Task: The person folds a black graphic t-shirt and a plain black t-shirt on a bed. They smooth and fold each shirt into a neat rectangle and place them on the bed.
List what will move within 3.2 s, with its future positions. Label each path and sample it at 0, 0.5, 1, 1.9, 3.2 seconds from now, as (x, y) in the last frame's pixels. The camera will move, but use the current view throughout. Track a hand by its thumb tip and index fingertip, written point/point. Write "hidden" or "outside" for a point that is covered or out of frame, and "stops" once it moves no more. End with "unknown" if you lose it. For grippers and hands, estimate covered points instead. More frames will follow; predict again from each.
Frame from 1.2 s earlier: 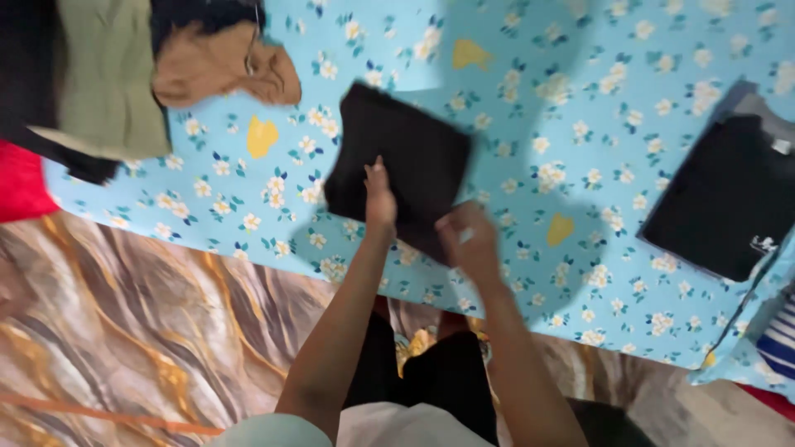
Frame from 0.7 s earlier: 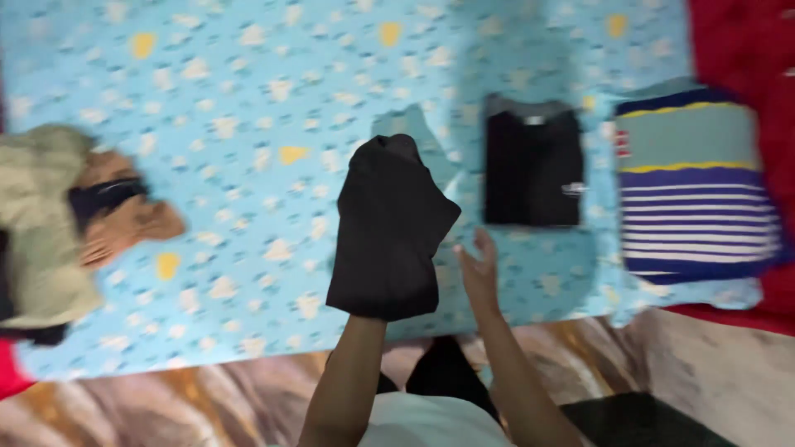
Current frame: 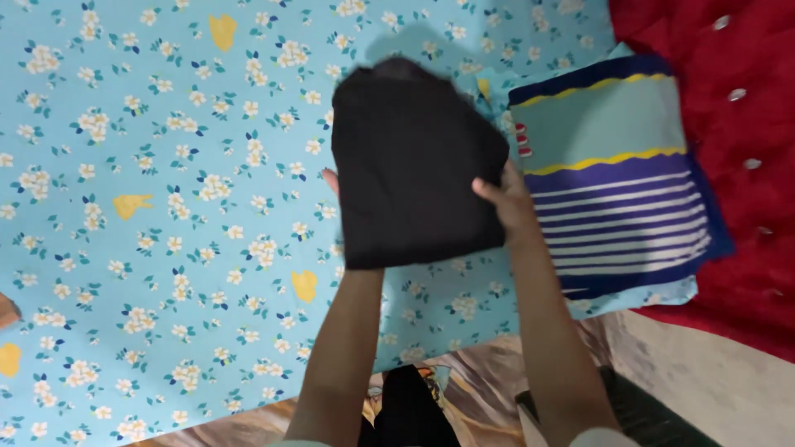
plain black t-shirt: (419, 168) (423, 137) (430, 125) (431, 138) (320, 402)
left hand: (351, 182)/(381, 172) (396, 194)/(388, 190) (396, 197)/(392, 202) (394, 223)/(377, 232) outside
right hand: (472, 184)/(488, 148) (467, 170)/(484, 159) (475, 181)/(478, 180) (482, 204)/(493, 202) outside/(240, 422)

